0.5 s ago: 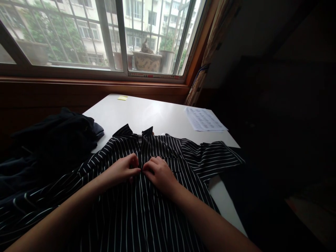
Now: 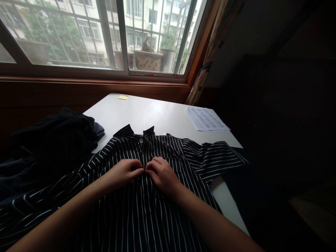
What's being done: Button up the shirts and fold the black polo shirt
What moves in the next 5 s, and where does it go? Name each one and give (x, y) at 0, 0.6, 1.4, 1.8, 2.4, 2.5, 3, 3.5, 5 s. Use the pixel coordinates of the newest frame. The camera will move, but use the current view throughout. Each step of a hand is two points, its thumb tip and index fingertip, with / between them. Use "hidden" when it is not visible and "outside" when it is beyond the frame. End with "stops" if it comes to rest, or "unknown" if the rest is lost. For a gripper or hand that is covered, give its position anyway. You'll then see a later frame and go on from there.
left hand: (145, 171)/(143, 174) (145, 169)/(141, 173) (146, 170)/(143, 172) (145, 168)/(144, 172) (145, 168)/(144, 169) (145, 168)/(144, 170) (146, 169)/(144, 171) (141, 168)/(142, 168) (151, 185)/(144, 191)
right hand: (148, 171)/(147, 172) (149, 170)/(150, 171) (149, 169)/(150, 171) (150, 169)/(150, 171) (148, 169)/(150, 171) (148, 170)/(150, 170) (148, 172)/(146, 168) (155, 165)/(155, 164) (153, 174)/(151, 168)

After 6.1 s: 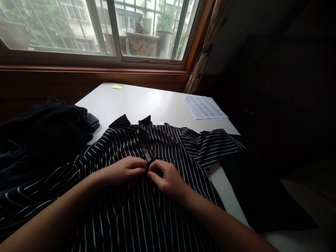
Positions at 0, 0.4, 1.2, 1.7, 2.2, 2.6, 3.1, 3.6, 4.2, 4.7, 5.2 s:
left hand: (146, 172)/(141, 177) (146, 172)/(138, 177) (147, 171)/(145, 175) (147, 170)/(145, 173) (146, 173)/(144, 174) (139, 158)/(137, 158) (137, 155)/(136, 156) (142, 162)/(139, 164) (151, 173)/(146, 177) (152, 177)/(148, 179) (152, 177)/(149, 178)
right hand: (150, 174)/(150, 175) (151, 173)/(151, 175) (151, 172)/(152, 174) (151, 173)/(149, 162) (156, 169)/(155, 168) (167, 156)/(166, 154) (162, 165)/(158, 162) (154, 168)/(150, 170) (153, 179)/(153, 179) (153, 182)/(154, 178) (156, 180)/(156, 181)

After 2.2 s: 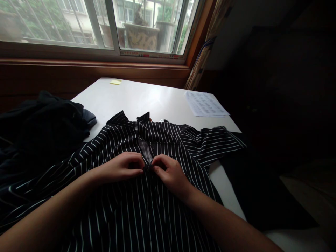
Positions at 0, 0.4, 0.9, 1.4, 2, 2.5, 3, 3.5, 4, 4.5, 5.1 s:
left hand: (144, 172)/(142, 172) (136, 156)/(134, 156) (135, 153)/(134, 153) (140, 160)/(136, 162) (148, 172)/(143, 175) (149, 175)/(145, 177) (150, 175)/(146, 177) (150, 177)/(146, 179) (149, 177)/(150, 177) stops
right hand: (154, 167)/(153, 167) (166, 154)/(165, 153) (160, 164)/(156, 160) (152, 167)/(148, 168) (151, 178)/(151, 179) (151, 181)/(152, 177) (154, 179)/(154, 180) (154, 179)/(155, 179) (153, 178)/(154, 178) (152, 178)/(153, 179) (153, 178)/(151, 168)

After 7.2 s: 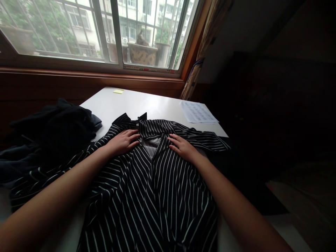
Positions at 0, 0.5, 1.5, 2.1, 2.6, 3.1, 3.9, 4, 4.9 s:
left hand: (139, 143)/(141, 135) (140, 137)/(142, 137) (158, 161)/(156, 162) (157, 162)/(156, 163) (157, 163)/(155, 163) (156, 162)/(155, 161) (158, 165)/(156, 166) (158, 164)/(156, 165) (148, 149)/(147, 150)
right hand: (171, 146)/(168, 139) (161, 159)/(162, 160) (160, 162)/(159, 162) (158, 164)/(160, 164) (160, 163)/(160, 164) (159, 163)/(160, 163) (161, 162)/(156, 153) (161, 162)/(157, 157) (185, 148)/(185, 145)

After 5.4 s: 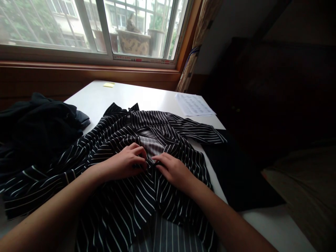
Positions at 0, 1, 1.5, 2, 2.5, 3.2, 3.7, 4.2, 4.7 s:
left hand: (142, 168)/(146, 170) (155, 165)/(153, 168) (155, 164)/(154, 166) (154, 162)/(153, 164) (153, 162)/(152, 164) (152, 163)/(153, 162) (153, 163)/(152, 163) (154, 164)/(153, 165) (148, 156)/(150, 156)
right hand: (159, 167)/(151, 160) (169, 156)/(166, 150) (156, 168)/(156, 164) (157, 165)/(157, 166) (158, 165)/(158, 166) (157, 164)/(157, 164) (156, 165)/(156, 166) (156, 167)/(156, 152) (168, 154)/(165, 154)

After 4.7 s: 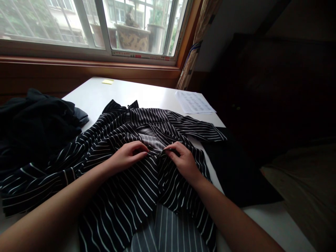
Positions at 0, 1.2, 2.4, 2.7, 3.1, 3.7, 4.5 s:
left hand: (147, 154)/(149, 153) (145, 155)/(148, 147) (147, 156)/(152, 147) (143, 160)/(148, 157) (144, 159)/(139, 164) (145, 158)/(142, 159) (124, 163)/(141, 160)
right hand: (167, 151)/(165, 151) (210, 134)/(211, 132) (168, 186)/(161, 181) (171, 165)/(163, 163) (210, 135)/(219, 131) (174, 159)/(166, 156) (179, 149)/(175, 148)

